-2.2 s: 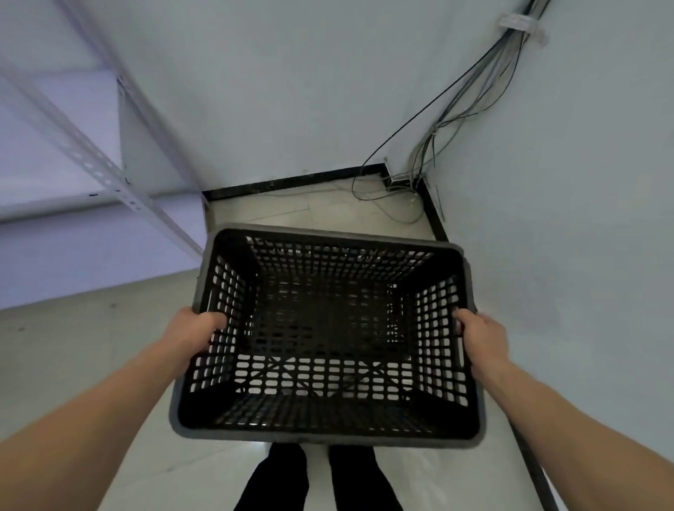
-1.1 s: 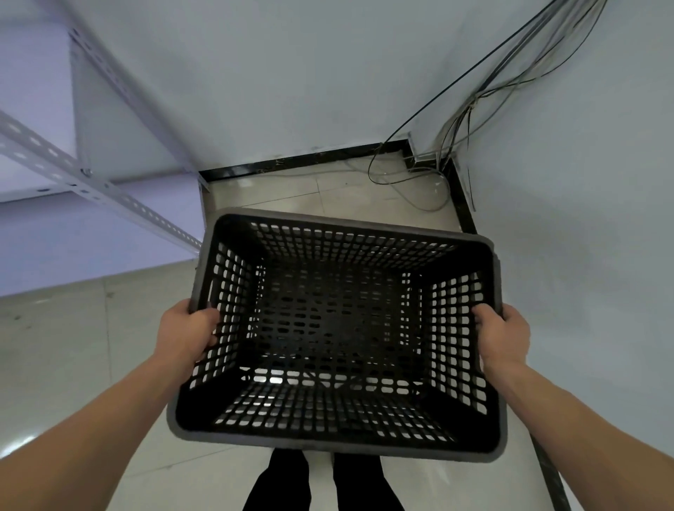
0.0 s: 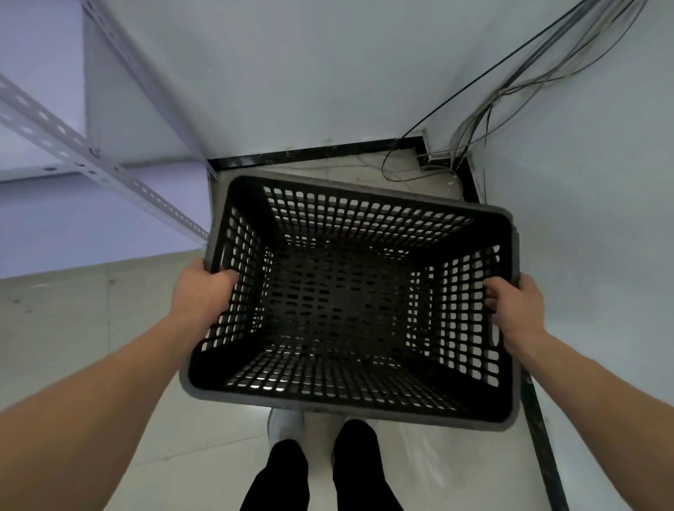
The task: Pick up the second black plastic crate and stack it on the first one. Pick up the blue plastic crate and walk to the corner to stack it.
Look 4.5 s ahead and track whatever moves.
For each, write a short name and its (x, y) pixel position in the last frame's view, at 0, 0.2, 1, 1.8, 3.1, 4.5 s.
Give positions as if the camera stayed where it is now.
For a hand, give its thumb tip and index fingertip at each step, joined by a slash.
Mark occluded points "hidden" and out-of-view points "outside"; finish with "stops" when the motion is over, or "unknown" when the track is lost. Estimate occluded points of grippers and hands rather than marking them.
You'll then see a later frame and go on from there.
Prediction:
black plastic crate: (353, 302) (351, 301) (355, 303) (370, 309) stops
left hand: (230, 278)/(228, 275) (231, 281)/(225, 276) (230, 280)/(217, 276) (218, 312)/(191, 222) unknown
right hand: (483, 278)/(492, 277) (481, 285)/(500, 279) (477, 282)/(506, 286) (492, 371)/(554, 265) unknown

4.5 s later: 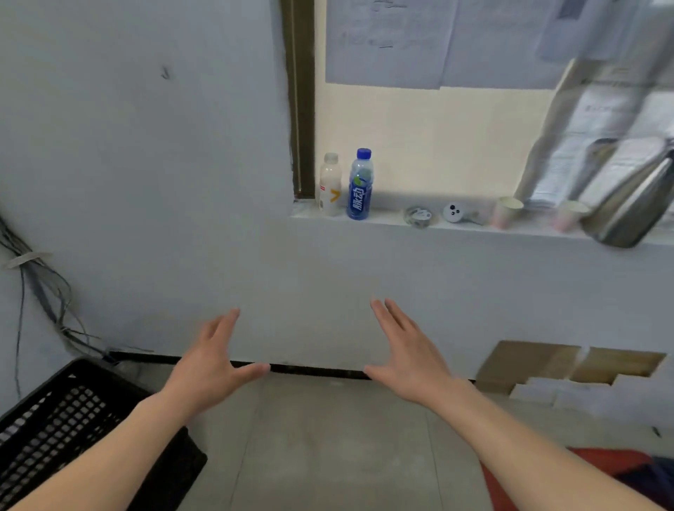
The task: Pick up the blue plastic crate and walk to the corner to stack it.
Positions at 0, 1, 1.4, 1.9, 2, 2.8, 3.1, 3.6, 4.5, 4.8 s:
blue plastic crate with chipped rim: (653, 483) (653, 483) (653, 483) (653, 483) (653, 483) (653, 483) (653, 483) (653, 483) outside outside
left hand: (269, 363)/(234, 306) (523, 354)/(505, 295) (580, 371)/(570, 313) outside outside outside outside outside outside outside
right hand: (363, 365)/(374, 295) (652, 410)/outside outside outside outside outside outside outside outside outside

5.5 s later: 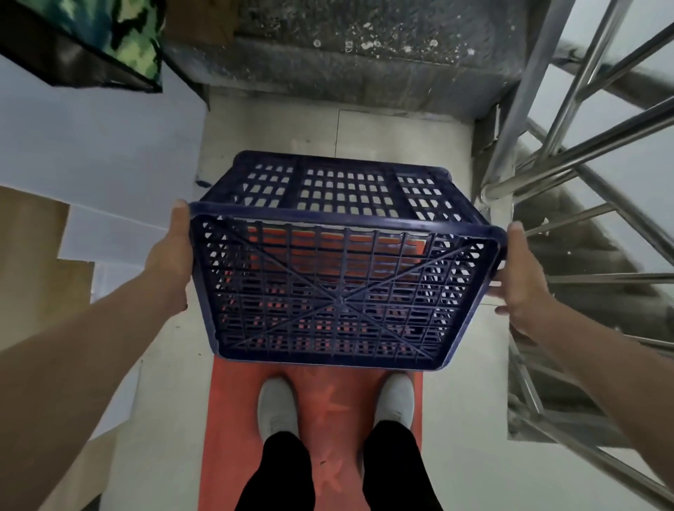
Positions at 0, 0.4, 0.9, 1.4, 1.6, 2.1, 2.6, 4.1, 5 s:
blue plastic crate with chipped rim: (342, 263) (340, 271) (339, 284) (338, 311) (337, 344) (331, 348) (333, 347) (324, 334) (338, 379)
left hand: (181, 196)/(205, 232) (201, 239)/(204, 245) (217, 266)/(206, 293) (206, 356)/(204, 347) (208, 377)/(200, 374) (166, 302)/(199, 307) (173, 333)/(187, 344) (206, 342)/(205, 324) (85, 461)/(105, 403)
right hand: (516, 214)/(478, 249) (491, 256)/(468, 280) (492, 306)/(466, 315) (475, 383)/(466, 376) (477, 430)/(445, 405) (481, 321)/(455, 322) (514, 319)/(472, 327) (433, 330)/(440, 323) (557, 362)/(537, 369)

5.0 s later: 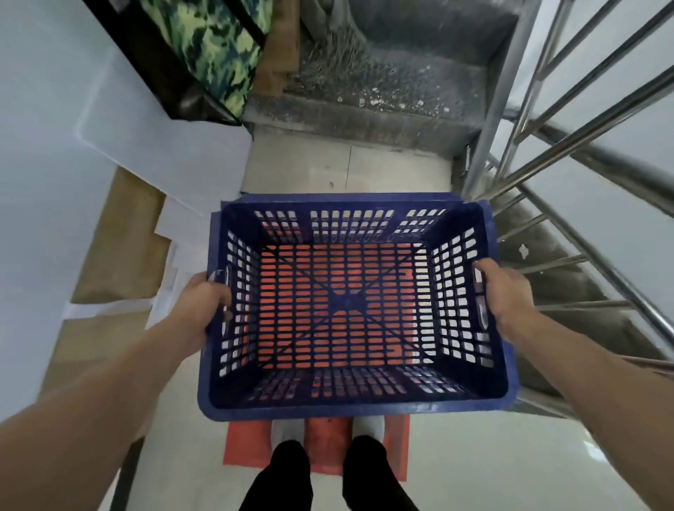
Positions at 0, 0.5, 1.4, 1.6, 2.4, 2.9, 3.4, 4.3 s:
blue plastic crate with chipped rim: (353, 306) (465, 325) hidden hidden hidden hidden hidden hidden
left hand: (224, 307)/(229, 284) (117, 324)/(132, 266) unknown
right hand: (473, 262)/(471, 281) outside unknown

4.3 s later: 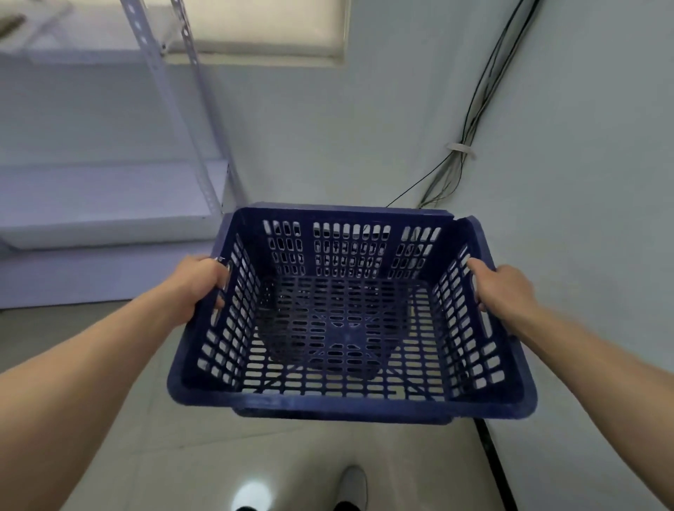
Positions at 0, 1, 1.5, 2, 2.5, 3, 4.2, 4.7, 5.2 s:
blue plastic crate with chipped rim: (351, 318) (318, 255) (324, 241) (326, 221) (329, 214) (329, 216) (332, 217) (307, 219) (307, 219)
left hand: (218, 287)/(227, 280) (244, 237)/(245, 236) (244, 227)/(245, 229) (253, 207)/(252, 208) (256, 201)/(255, 202) (261, 200)/(259, 199) (249, 224)/(242, 217) (239, 216)/(219, 196) (130, 205)/(91, 187)
right hand: (469, 257)/(473, 291) (415, 254)/(431, 263) (419, 238)/(422, 250) (418, 219)/(417, 228) (418, 212)/(419, 220) (418, 216)/(429, 225) (412, 224)/(433, 227) (375, 213)/(401, 184) (270, 160)/(280, 124)

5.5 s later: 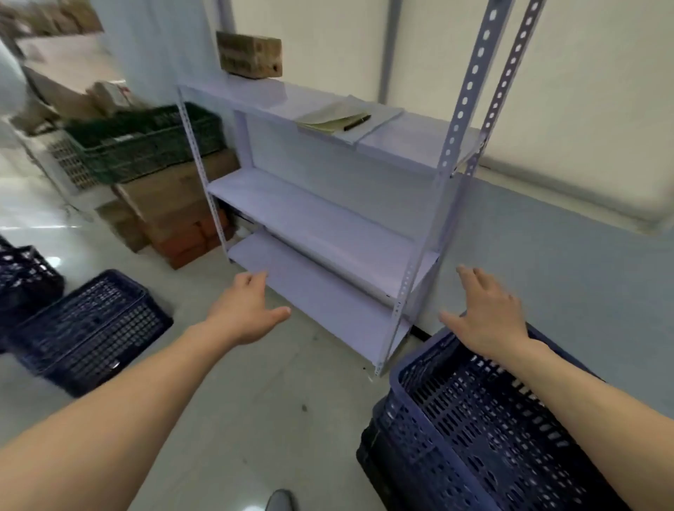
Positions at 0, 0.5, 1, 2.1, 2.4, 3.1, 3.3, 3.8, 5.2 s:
blue plastic crate: (90, 332) (90, 332) (90, 332) (90, 332) (90, 332) (90, 332) (95, 324) (87, 325) (88, 350)
left hand: (290, 305)/(264, 268) (138, 331)/(100, 297) outside outside outside outside (15, 329)/outside outside/(1, 335) (7, 366)/(12, 383)
right hand: (437, 308)/(461, 264) (312, 290)/(329, 241) (151, 281)/(171, 235) (31, 214)/(39, 187) (23, 223)/(38, 201) (77, 271)/(88, 263) (96, 277)/(115, 266) (97, 265)/(100, 273) (97, 297)/(127, 311)

